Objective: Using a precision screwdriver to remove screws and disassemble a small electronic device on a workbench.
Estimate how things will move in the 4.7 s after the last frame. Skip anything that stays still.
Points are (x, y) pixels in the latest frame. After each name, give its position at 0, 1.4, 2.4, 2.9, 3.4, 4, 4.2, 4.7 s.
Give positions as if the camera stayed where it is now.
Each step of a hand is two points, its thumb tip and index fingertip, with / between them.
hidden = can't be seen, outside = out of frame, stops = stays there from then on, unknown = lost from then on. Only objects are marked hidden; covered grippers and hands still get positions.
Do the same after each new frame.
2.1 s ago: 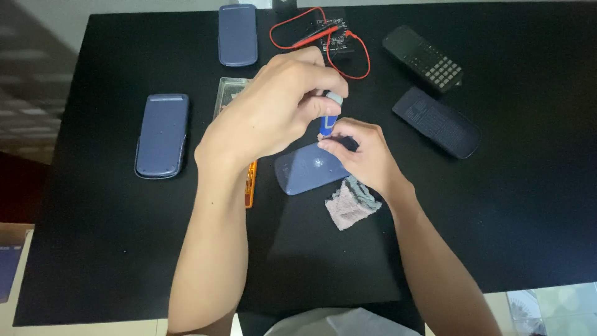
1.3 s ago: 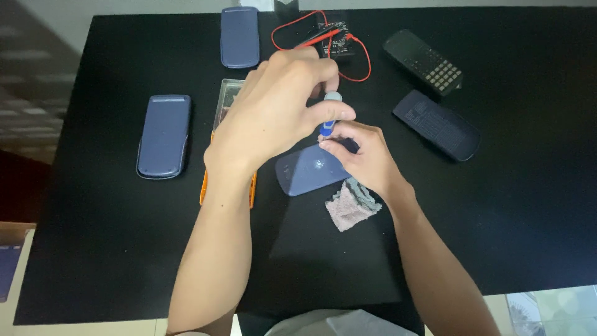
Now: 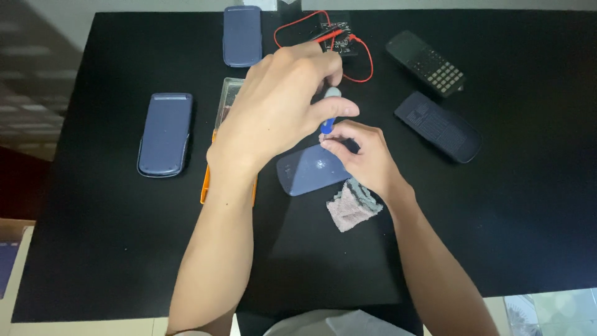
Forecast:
left hand: (348, 106)/(323, 95) (348, 103)/(328, 101) (345, 105)/(338, 93) (344, 99)/(314, 99) (331, 100)/(322, 105) (338, 103)/(337, 110) (350, 107)/(338, 88) (352, 104)/(324, 105)

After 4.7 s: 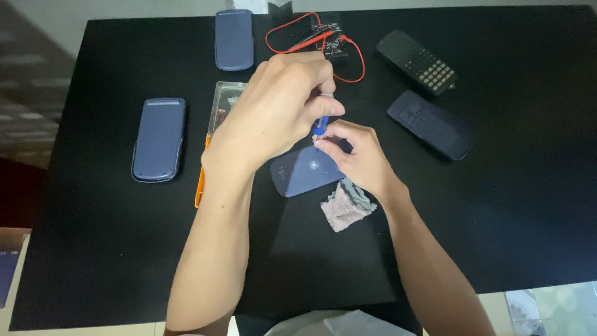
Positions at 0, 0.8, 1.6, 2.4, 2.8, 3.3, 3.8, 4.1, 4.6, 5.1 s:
left hand: (341, 105)/(312, 107) (327, 101)/(318, 111) (339, 103)/(316, 103) (341, 105)/(327, 82) (346, 99)/(308, 91) (337, 107)/(314, 97) (314, 107)/(313, 107) (310, 103)/(314, 106) (331, 104)/(311, 100) (316, 99)/(321, 104)

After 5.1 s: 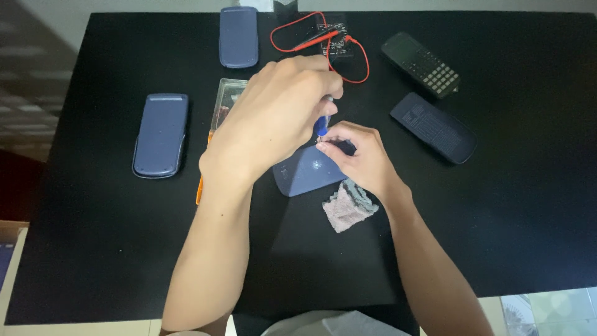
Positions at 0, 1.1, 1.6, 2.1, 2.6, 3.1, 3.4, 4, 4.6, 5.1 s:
blue-handled screwdriver: (323, 124) (324, 125) (327, 126) (326, 123) (325, 123) (324, 122) (325, 121) (323, 99) (233, 39) (241, 44)
left hand: (320, 100)/(326, 105) (331, 106)/(327, 101) (324, 108)/(326, 118) (339, 111)/(322, 95) (328, 103)/(324, 107) (308, 101)/(310, 116) (307, 108)/(322, 117) (323, 75)/(321, 69) outside/(191, 18) outside/(198, 19)
right hand: (318, 147)/(322, 144) (319, 146)/(321, 144) (320, 148)/(322, 144) (319, 147)/(322, 144) (319, 147)/(322, 144) (319, 149)/(321, 144) (319, 148)/(322, 145) (342, 135)/(338, 127) (394, 144)/(389, 139) (391, 146)/(383, 145)

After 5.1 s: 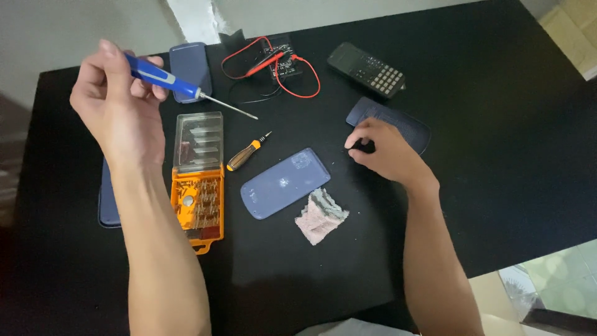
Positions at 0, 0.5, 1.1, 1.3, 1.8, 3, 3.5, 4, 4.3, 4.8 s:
blue-handled screwdriver: (179, 86) (176, 86) (192, 85) (208, 71) (257, 117) (282, 147) stops
left hand: (109, 48)/(131, 71) (109, 49)/(131, 70) (125, 52)/(145, 59) (140, 50)/(161, 48) (200, 115)/(211, 108) (242, 143)/(254, 140) (241, 143)/(253, 139) (238, 142)/(251, 137) stops
right hand: (352, 151)/(346, 152) (347, 154)/(345, 160) (346, 118)/(345, 105) (347, 118)/(351, 112) (353, 111)/(353, 101) (358, 125)/(363, 133) (356, 124)/(361, 129) (351, 121)/(356, 124) (349, 119)/(353, 120) (347, 121)/(352, 120)

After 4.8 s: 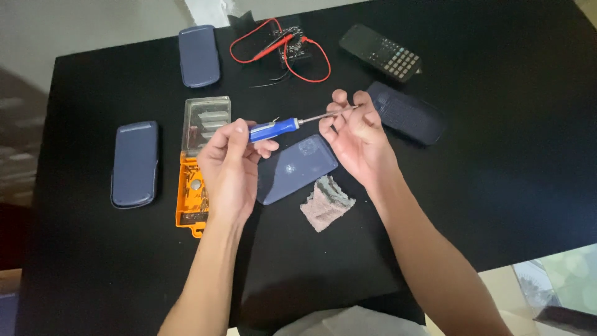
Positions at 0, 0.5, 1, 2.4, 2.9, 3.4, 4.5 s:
right hand: (355, 104)/(360, 104) (352, 107)/(353, 95) (356, 103)/(353, 94) (349, 107)/(349, 107) stops

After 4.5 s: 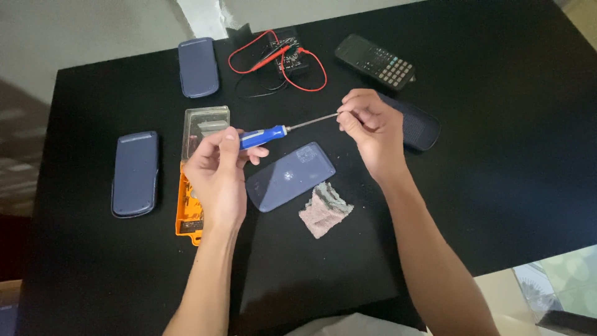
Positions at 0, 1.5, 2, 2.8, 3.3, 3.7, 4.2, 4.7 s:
blue-handled screwdriver: (272, 133) (257, 135) (288, 146) (291, 153) stops
left hand: (233, 130)/(244, 129) (255, 110)/(246, 95) (299, 121)/(301, 113) (306, 130)/(304, 125) (307, 132)/(303, 124) (308, 133)/(302, 128) (304, 142)/(303, 136) (314, 147)/(284, 121)
right hand: (343, 112)/(343, 115) (323, 152)/(295, 148) (295, 172)/(294, 170) stops

